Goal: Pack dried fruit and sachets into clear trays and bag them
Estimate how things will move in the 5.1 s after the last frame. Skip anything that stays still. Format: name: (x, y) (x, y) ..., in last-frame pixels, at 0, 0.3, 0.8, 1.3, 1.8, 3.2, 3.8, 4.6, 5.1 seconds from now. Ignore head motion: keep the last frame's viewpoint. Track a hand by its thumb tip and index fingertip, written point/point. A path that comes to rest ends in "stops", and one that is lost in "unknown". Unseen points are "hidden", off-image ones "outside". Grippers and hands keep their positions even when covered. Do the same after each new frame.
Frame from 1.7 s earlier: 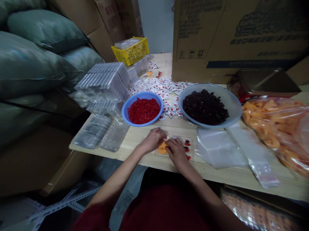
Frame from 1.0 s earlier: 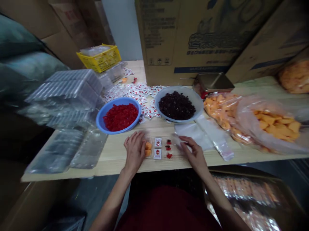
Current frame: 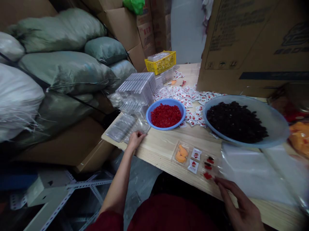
left hand: (145, 134)/(143, 137) (143, 135)/(143, 137) (143, 143)/(141, 143) (140, 142)/(141, 144) (142, 143)/(142, 145) (147, 134)/(146, 138) (147, 134)/(146, 138) (149, 133)/(148, 134) (149, 130)/(148, 134)
right hand: (221, 191)/(216, 181) (217, 191)/(215, 182) (191, 174)/(188, 168) (170, 166)/(168, 163) (150, 147)/(145, 140) (147, 138)/(146, 135) stops

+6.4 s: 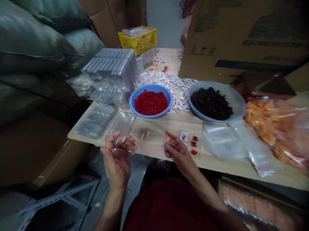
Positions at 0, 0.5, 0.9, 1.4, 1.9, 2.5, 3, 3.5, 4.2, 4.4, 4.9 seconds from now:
clear compartment tray: (184, 141) (184, 141) (181, 138) (181, 146) (183, 145) (172, 138) (178, 136) (175, 136) (175, 137) (174, 136) (178, 136)
clear plastic lid: (142, 136) (184, 141) (183, 137) (182, 146) (185, 144) (174, 137) (180, 136) (177, 136) (177, 136) (176, 136) (180, 136)
clear plastic bag: hidden hidden hidden hidden hidden (218, 135) (219, 137) (227, 138) stops
stack of long narrow plastic bags: (252, 148) (252, 148) (252, 148) (252, 148) (252, 148) (252, 148) (252, 148) (248, 141) (280, 144) (254, 139) (264, 145)
left hand: (114, 145)/(123, 136) (167, 136)/(167, 131) (165, 138)/(165, 132) (170, 140)/(165, 137) (179, 147)/(176, 142) (169, 143)/(168, 137) (175, 142)/(173, 135) (172, 142)/(172, 134) (172, 142)/(172, 136) (171, 142)/(171, 136) (174, 141)/(173, 135)
right hand: (167, 145)/(167, 133) (199, 142)/(201, 131) (194, 135)/(194, 127) (196, 143)/(199, 132) (217, 142)/(214, 138) (222, 145)/(218, 148) (233, 141)/(232, 146) (240, 141)/(249, 133) (268, 143)/(282, 132) (248, 141)/(257, 133) (215, 145)/(211, 145)

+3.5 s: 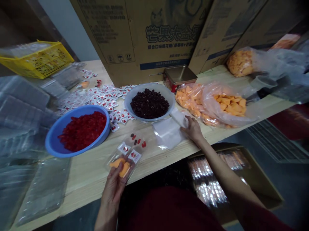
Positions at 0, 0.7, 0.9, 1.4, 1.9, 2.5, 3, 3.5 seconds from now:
clear compartment tray: (128, 155) (128, 156) (127, 156) (129, 154) (135, 150) (152, 153) (156, 152) (169, 140)
clear plastic lid: (128, 154) (128, 155) (127, 155) (129, 153) (135, 149) (152, 153) (156, 152) (169, 140)
clear plastic bag: (168, 132) (168, 132) (168, 132) (170, 132) (167, 133) (161, 142) (163, 143) (172, 137)
stack of long narrow plastic bags: (186, 124) (199, 119) (187, 121) (190, 126) stops
left hand: (123, 165)/(122, 156) (123, 166)/(122, 158) (122, 166)/(121, 159) (123, 164)/(122, 157) (129, 159)/(128, 153) (149, 162)/(146, 156) (152, 157)/(148, 151) (154, 147)/(156, 142)
right hand: (181, 127)/(184, 118) (195, 121)/(197, 109) (186, 125)/(188, 115) (165, 142)/(164, 143) (164, 138)/(166, 141) (168, 140)/(168, 141) (165, 141)/(165, 143) (165, 146)/(164, 148)

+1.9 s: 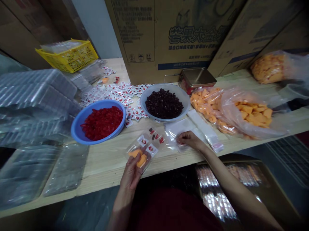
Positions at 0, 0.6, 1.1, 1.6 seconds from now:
clear compartment tray: (147, 147) (164, 153) (168, 152) (182, 143)
clear plastic lid: (147, 146) (164, 153) (168, 152) (182, 142)
clear plastic bag: (179, 135) (173, 143) (175, 144) (187, 139)
left hand: (141, 154)/(140, 149) (161, 160)/(157, 155) (164, 156)/(160, 150) (168, 147)/(169, 142)
right hand: (176, 140)/(178, 143) (180, 142)/(180, 143) (177, 143)/(177, 145) (178, 147)/(177, 150)

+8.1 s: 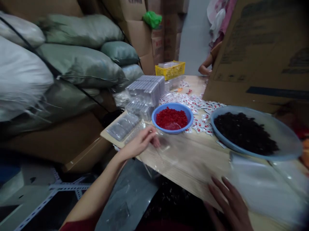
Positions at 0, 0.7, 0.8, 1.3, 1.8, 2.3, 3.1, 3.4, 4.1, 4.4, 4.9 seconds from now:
clear compartment tray: (158, 146) (201, 165) (198, 165) stops
dark dried fruit piece: hidden hidden hidden hidden (250, 150) (225, 167) (222, 165) stops
red dried fruit piece: hidden hidden hidden hidden hidden hidden (212, 160) (212, 164) (211, 173) stops
dark dried fruit piece: hidden hidden hidden hidden hidden hidden (259, 149) (246, 157) (216, 175) stops
red dried fruit pieces: hidden hidden hidden hidden hidden hidden hidden hidden hidden (179, 118) (190, 143)
left hand: (157, 133)/(156, 137) (181, 121)/(182, 122) (180, 122)/(181, 123) (176, 119)/(177, 119) (217, 167)/(218, 170) (179, 122)/(177, 120) (208, 157)/(209, 158) (214, 176)/(215, 178) (176, 124)/(177, 124) (182, 121)/(181, 119) (213, 190)/(223, 190)

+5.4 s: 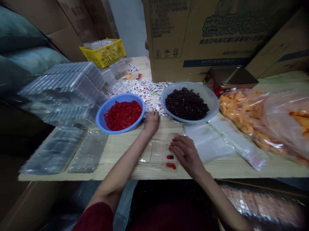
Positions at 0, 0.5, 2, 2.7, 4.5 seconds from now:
small white and red sachet: (154, 112) (154, 141) (157, 149) stops
small white and red sachet: hidden hidden (174, 129) (154, 154) (159, 164)
left hand: (158, 118)/(159, 115) (154, 138)/(155, 139) (172, 129)/(173, 126) (156, 155)/(155, 152) (139, 158)/(140, 153)
right hand: (174, 145)/(171, 143) (174, 124)/(171, 123) (177, 131)/(173, 128) (165, 153)/(157, 147) (248, 146)/(250, 139)

